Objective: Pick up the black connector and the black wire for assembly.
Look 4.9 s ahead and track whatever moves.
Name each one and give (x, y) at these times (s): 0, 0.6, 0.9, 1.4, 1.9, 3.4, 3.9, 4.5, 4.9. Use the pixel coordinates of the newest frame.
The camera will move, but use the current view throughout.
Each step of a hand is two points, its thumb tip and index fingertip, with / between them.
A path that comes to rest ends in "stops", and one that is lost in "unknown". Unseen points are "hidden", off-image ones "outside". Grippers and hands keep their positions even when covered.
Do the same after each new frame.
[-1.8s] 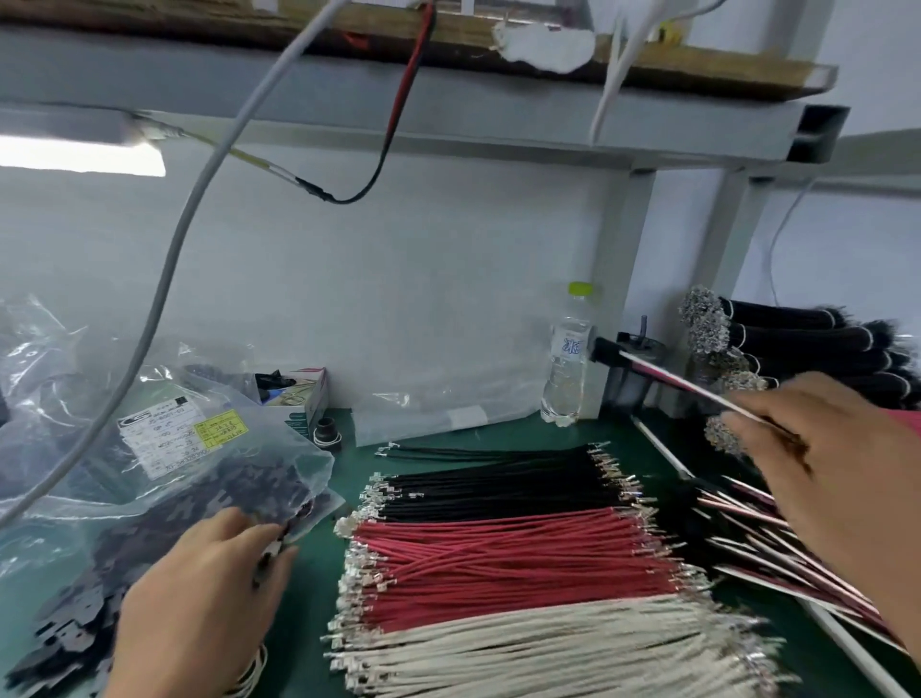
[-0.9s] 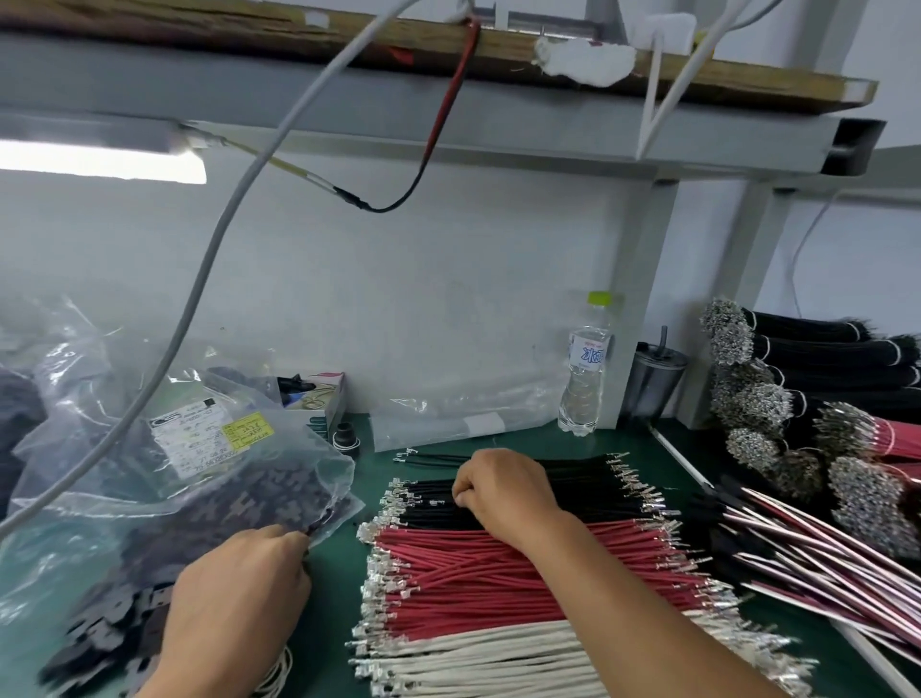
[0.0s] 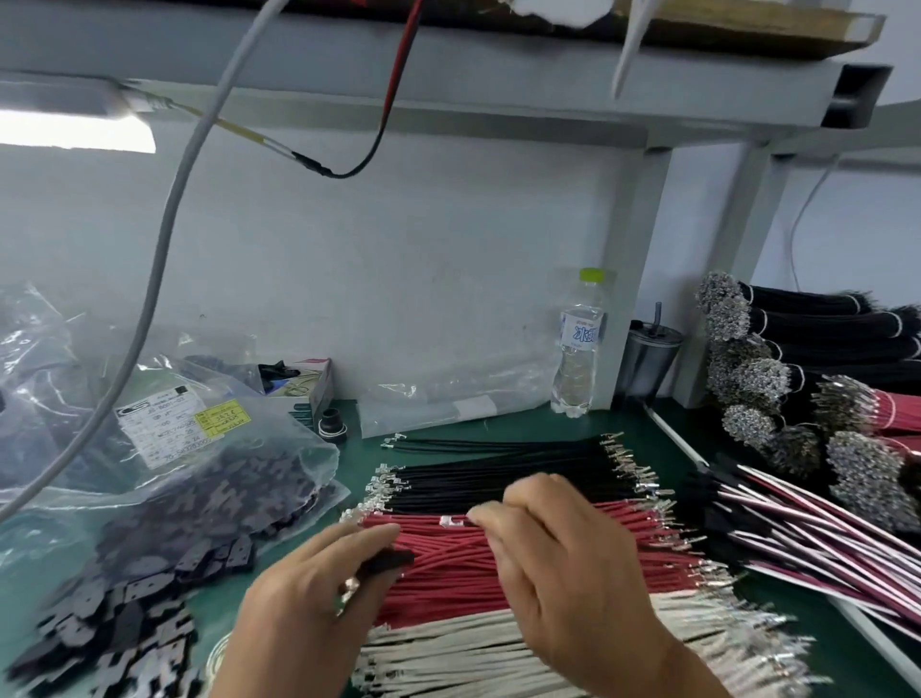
black connector: (386, 561) (398, 575) (393, 586) (398, 589) (380, 543) (390, 562) (389, 568) (390, 575) (403, 591)
black wire: (466, 521) (441, 564) (433, 577) (437, 578) (428, 535) (438, 541) (438, 551) hidden hidden
red wire: hidden hidden hidden hidden hidden (675, 601) (443, 552) (438, 567) (610, 606)
left hand: (392, 579)/(403, 548) (408, 605)/(420, 582) (415, 608)/(417, 582) (414, 617)/(423, 590) (395, 566)/(398, 532) (391, 589)/(396, 556) (390, 593)/(401, 562) (385, 575)/(407, 575) (401, 593)/(416, 594)
right hand: (499, 517)/(481, 506) (469, 559)/(448, 543) (459, 568)/(436, 556) (446, 576)/(446, 570) (463, 525)/(453, 515) (471, 548)/(460, 537) (474, 542)/(467, 534) (462, 554)/(466, 563) (449, 574)/(446, 579)

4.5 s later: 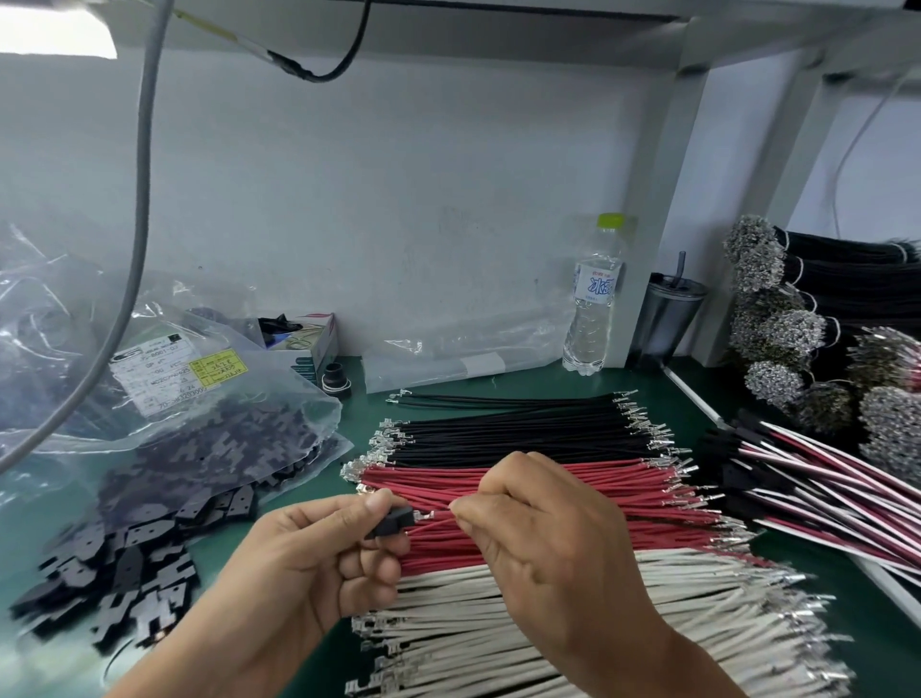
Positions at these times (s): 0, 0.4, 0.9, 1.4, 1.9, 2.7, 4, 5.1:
black connector: (393, 521) (407, 537) (407, 528) (403, 521) (404, 517) (401, 520) (389, 523) hidden
red wire: (443, 514) (626, 556) (628, 558) (607, 538) (601, 536) (630, 540) (629, 555) hidden
white wire: hidden hidden hidden hidden (440, 635) (445, 523) (429, 525) (833, 363)
left hand: (387, 520)/(412, 522) (403, 538)/(421, 540) (411, 553)/(418, 522) (410, 543)/(411, 516) (412, 539)/(412, 511) (409, 545)/(411, 513) (398, 542)/(400, 517) (242, 566)/(233, 541)
right hand: (468, 501)/(472, 510) (454, 520)/(451, 525) (450, 529)/(456, 536) (433, 643)/(433, 602) (438, 606)/(431, 598) (448, 529)/(448, 529) (442, 515)/(456, 530) (854, 391)/(848, 392)

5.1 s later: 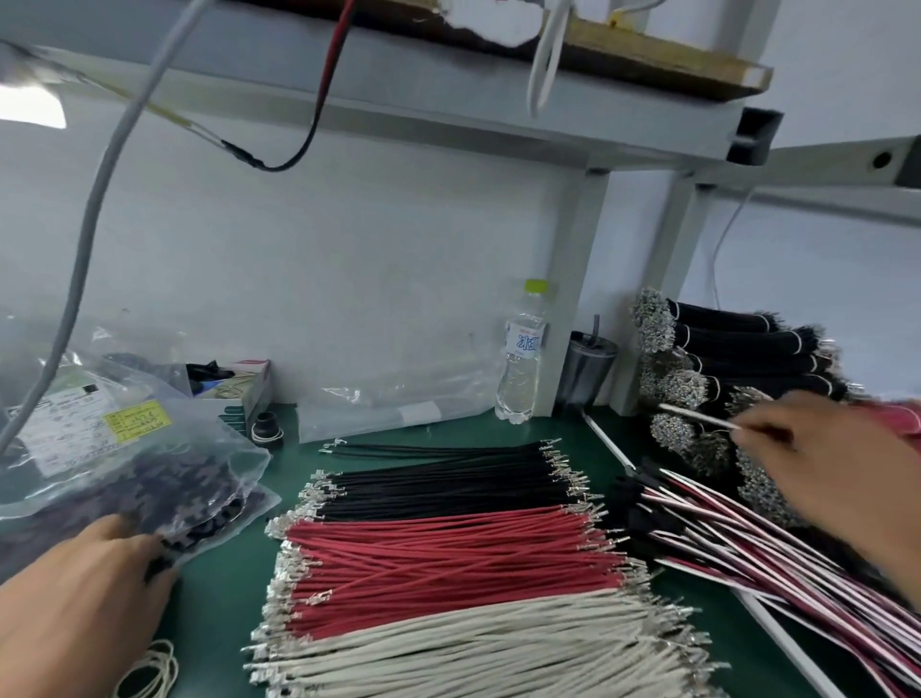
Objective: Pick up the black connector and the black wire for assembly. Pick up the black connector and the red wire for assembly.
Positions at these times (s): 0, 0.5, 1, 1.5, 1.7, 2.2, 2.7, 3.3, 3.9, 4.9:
black connector: hidden (177, 567) (202, 542) (223, 528) (242, 528) (295, 564) (297, 572) (311, 585) (308, 590) (303, 541)
black wire: hidden hidden hidden (436, 312) (415, 330) (360, 551) (520, 554) (348, 576) (343, 582) (347, 546)
left hand: (144, 641)/(136, 612) (157, 607)/(164, 590) (207, 571)/(216, 541) (232, 544)/(245, 516) (255, 554)/(272, 508) (313, 588)/(316, 561) (321, 598)/(323, 565) (325, 612)/(331, 580) (330, 611)/(336, 580) (285, 558)/(302, 536)
right hand: (724, 444)/(720, 444) (528, 458)/(518, 451) (385, 481)/(380, 481) (450, 317)/(432, 312) (441, 333)/(419, 326) (377, 541)/(375, 540) (373, 545)/(371, 548) (359, 557)/(356, 563) (352, 564)/(354, 570) (374, 530)/(366, 528)

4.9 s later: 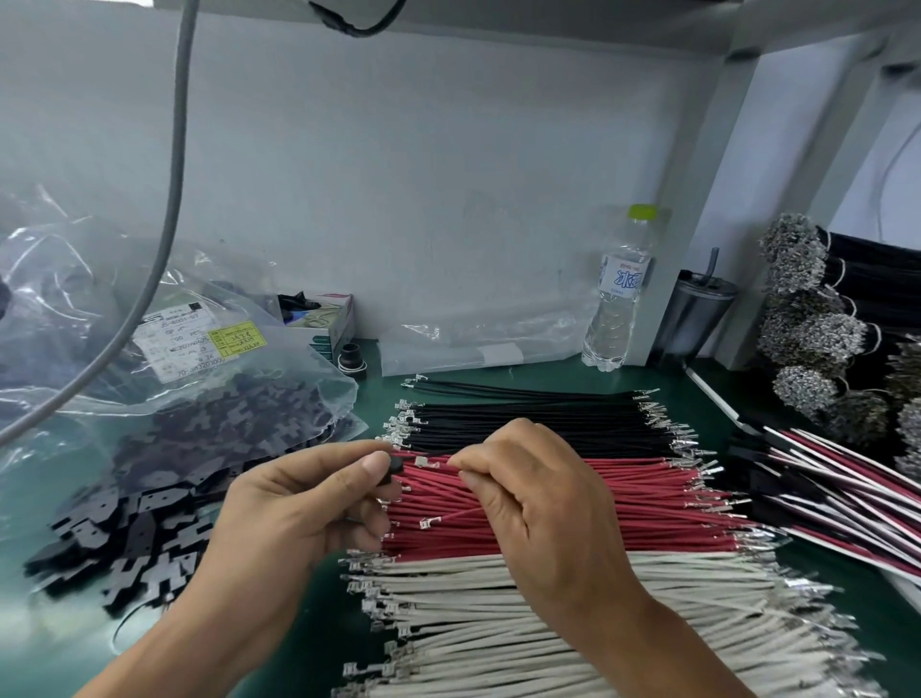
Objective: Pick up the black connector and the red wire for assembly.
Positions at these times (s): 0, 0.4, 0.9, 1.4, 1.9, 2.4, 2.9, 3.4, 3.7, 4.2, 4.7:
black connector: (393, 465) (393, 472) (397, 483) (399, 506) (405, 503) (398, 489) (394, 488) (390, 480) (393, 488) (398, 511) (394, 509)
black wire: (437, 473) (439, 459) (437, 473) (438, 480) (439, 489) (440, 497) (435, 496) hidden hidden hidden hidden
red wire: (446, 465) (447, 468) (442, 484) (430, 505) (628, 541) (618, 536) (615, 534) (645, 538) hidden hidden hidden
white wire: hidden hidden hidden hidden hidden hidden (427, 550) (443, 489) (436, 492) (427, 515) (426, 513)
left hand: (377, 478)/(391, 460) (381, 472)/(399, 460) (401, 482)/(408, 483) (409, 500)/(410, 502) (416, 522)/(419, 497) (412, 510)/(406, 491) (405, 502)/(402, 478) (396, 503)/(396, 482) (403, 511)/(406, 490) (414, 532)/(416, 509) (411, 527)/(414, 502)
right hand: (467, 460)/(456, 458) (471, 455)/(460, 458) (467, 478)/(463, 482) (451, 494)/(449, 503) (451, 494)/(459, 506) (426, 588)/(440, 569) (436, 535)/(442, 539) (466, 478)/(461, 484) (453, 483)/(448, 486) (445, 498)/(441, 501) (441, 496)/(451, 508)

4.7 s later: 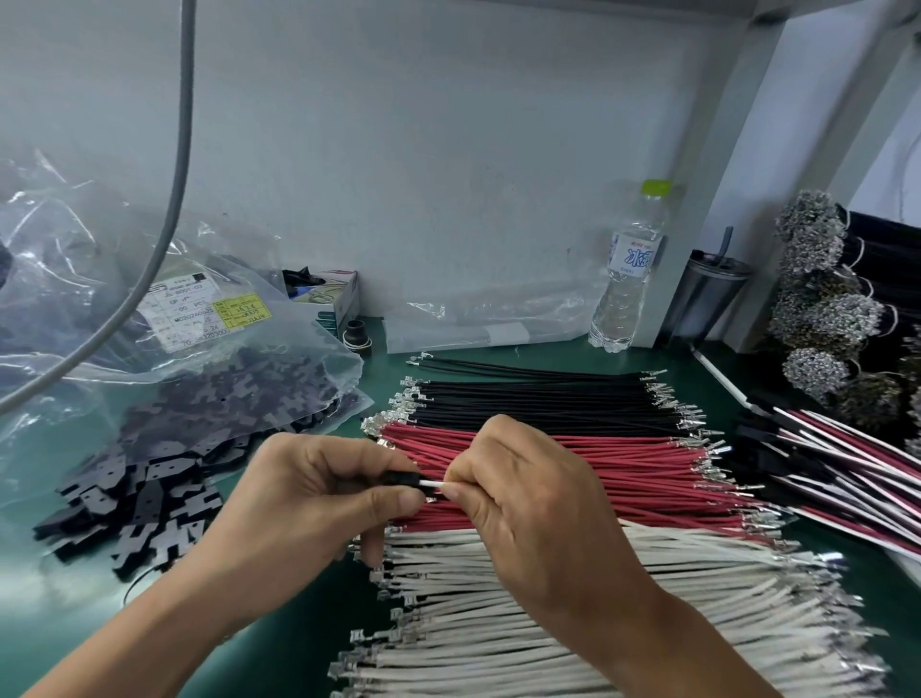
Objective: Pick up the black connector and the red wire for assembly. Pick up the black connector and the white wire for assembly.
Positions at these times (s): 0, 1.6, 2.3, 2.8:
black connector: hidden hidden (317, 401) (347, 415)

